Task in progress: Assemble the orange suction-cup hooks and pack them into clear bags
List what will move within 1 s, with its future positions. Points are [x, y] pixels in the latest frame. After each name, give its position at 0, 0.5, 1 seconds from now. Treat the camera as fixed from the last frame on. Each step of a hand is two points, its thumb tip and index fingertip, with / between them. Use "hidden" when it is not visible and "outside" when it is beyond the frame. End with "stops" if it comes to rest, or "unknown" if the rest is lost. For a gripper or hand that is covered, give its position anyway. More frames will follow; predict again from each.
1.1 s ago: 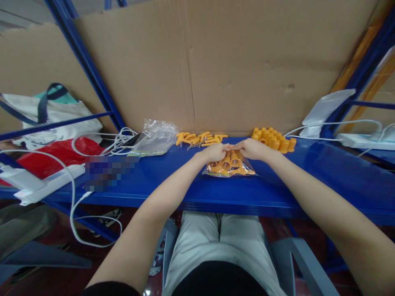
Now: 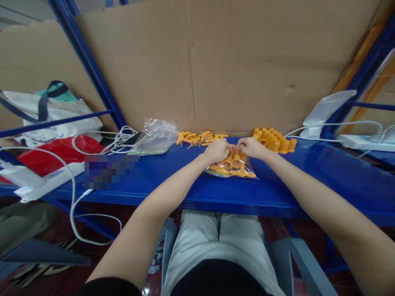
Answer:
right hand: [242, 146]/[237, 151] [245, 150]/[245, 148] [248, 136]/[245, 140]

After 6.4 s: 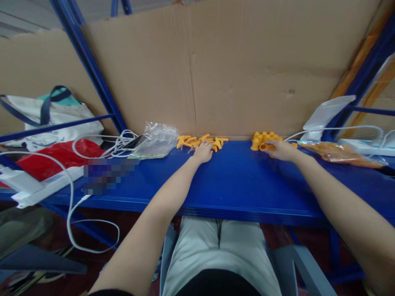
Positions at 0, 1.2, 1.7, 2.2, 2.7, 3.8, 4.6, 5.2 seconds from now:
orange T-handle with metal screw: hidden [213, 150] [218, 149] [219, 156] [215, 151] stops
orange plastic sleeve: [263, 147] [258, 156] [251, 152] [245, 149] [242, 149] [234, 149] stops
left hand: [212, 152]/[215, 145] [211, 138]/[205, 131] [215, 145]/[215, 141] [216, 154]/[219, 154] [213, 153]/[214, 151] [216, 153]/[216, 148] stops
right hand: [262, 148]/[261, 145] [253, 150]/[251, 141] unknown

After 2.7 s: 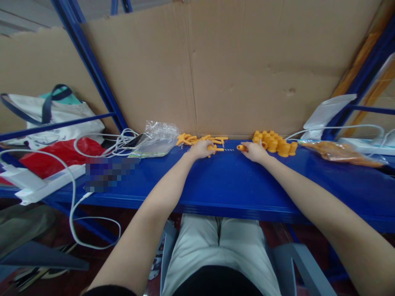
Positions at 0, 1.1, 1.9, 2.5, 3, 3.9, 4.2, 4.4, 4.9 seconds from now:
orange plastic sleeve: [242, 148] [234, 147] stops
right hand: [243, 150]/[238, 147] [234, 151]/[232, 140] [234, 145]/[236, 147] [234, 143]/[236, 149] [233, 142]/[235, 149] [232, 150]/[233, 145] [231, 148]/[233, 149] [232, 147]/[233, 149] [232, 151]/[234, 144]

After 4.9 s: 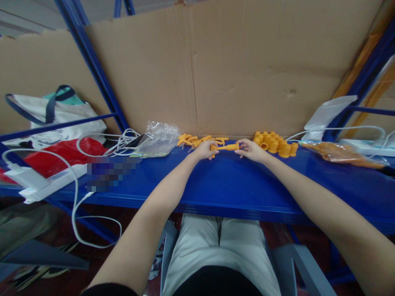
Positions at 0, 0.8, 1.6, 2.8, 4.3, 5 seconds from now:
orange T-handle with metal screw: [216, 148] [218, 149] [220, 150] [226, 151] [225, 149] [224, 148]
left hand: [218, 152]/[217, 148] [220, 153]/[219, 149] [222, 154]/[222, 151] [228, 154]/[228, 151] stops
right hand: [232, 152]/[234, 145] [234, 151]/[233, 148] [233, 154]/[234, 151] [240, 153]/[242, 152] [239, 153]/[240, 154] [239, 151]/[240, 150]

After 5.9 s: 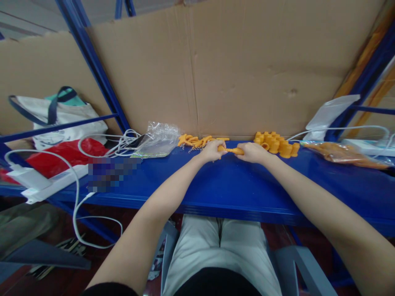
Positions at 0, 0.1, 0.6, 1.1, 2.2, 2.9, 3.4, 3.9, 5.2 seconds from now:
orange T-handle with metal screw: [223, 149] [222, 148] [224, 137] [240, 142] [238, 140] stops
orange plastic sleeve: [238, 151] [237, 150] [236, 143] [246, 146] [242, 145] stops
orange T-handle with metal screw: hidden hidden hidden hidden [231, 154] [231, 156] [217, 154] stops
orange T-handle with metal screw: hidden hidden hidden hidden [215, 130] [213, 132] [212, 134] [210, 139] [209, 138]
orange plastic sleeve: hidden hidden hidden hidden [265, 147] [265, 147] [265, 147] [263, 145] [254, 146]
left hand: [224, 152]/[224, 150] [222, 151]/[223, 150] [215, 148]/[217, 138] [216, 154]/[219, 149] [217, 132]/[220, 126] [215, 133]/[218, 127] [214, 134]/[216, 129] [217, 150]/[217, 142] [212, 149]/[215, 145]
right hand: [237, 154]/[237, 151] [237, 154]/[235, 149] [238, 148]/[237, 144] [244, 149]/[247, 147] [245, 151]/[243, 146] [234, 152]/[232, 154] [224, 162]/[217, 156] [262, 141]/[263, 141] [256, 149]/[255, 145]

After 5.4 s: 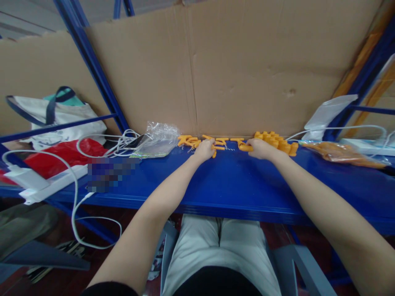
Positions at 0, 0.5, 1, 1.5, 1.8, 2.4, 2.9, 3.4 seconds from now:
orange plastic sleeve: [246, 148] [240, 149] [237, 149] [235, 148] stops
left hand: [212, 150]/[215, 146] [216, 150]/[219, 145] [219, 152]/[221, 148] stops
right hand: [250, 152]/[244, 149] [242, 152]/[235, 150] [238, 151]/[231, 146] [238, 146]/[238, 146] [239, 146]/[237, 146] [237, 142]/[238, 150] [237, 143]/[239, 150] [235, 145]/[237, 152]

